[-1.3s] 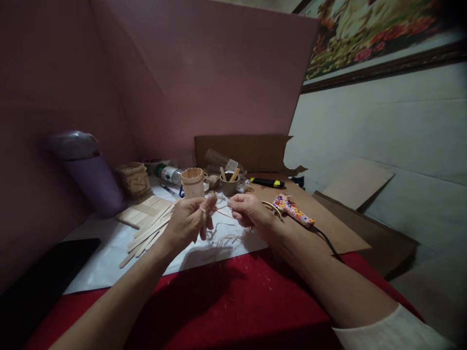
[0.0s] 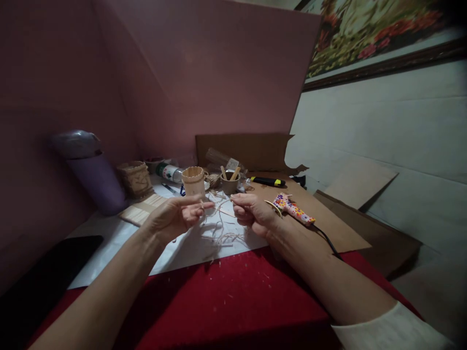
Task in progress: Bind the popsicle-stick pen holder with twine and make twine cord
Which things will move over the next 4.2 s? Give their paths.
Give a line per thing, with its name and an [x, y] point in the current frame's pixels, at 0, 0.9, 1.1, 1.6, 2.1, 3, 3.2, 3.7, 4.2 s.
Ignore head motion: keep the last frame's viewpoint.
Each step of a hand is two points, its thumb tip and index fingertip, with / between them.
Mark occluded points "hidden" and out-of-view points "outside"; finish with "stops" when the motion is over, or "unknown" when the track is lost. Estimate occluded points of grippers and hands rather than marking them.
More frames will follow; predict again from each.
left hand: [198, 200]/[200, 198] [215, 206]/[217, 210] [212, 201]/[214, 208] [213, 209]/[207, 210] [208, 208]/[204, 211] [215, 220]/[218, 221] [215, 213]/[217, 215] [215, 223]/[221, 213] [216, 221]/[220, 216]
right hand: [230, 201]/[240, 204] [227, 200]/[233, 204] [223, 202]/[230, 207] [223, 202]/[230, 206] stops

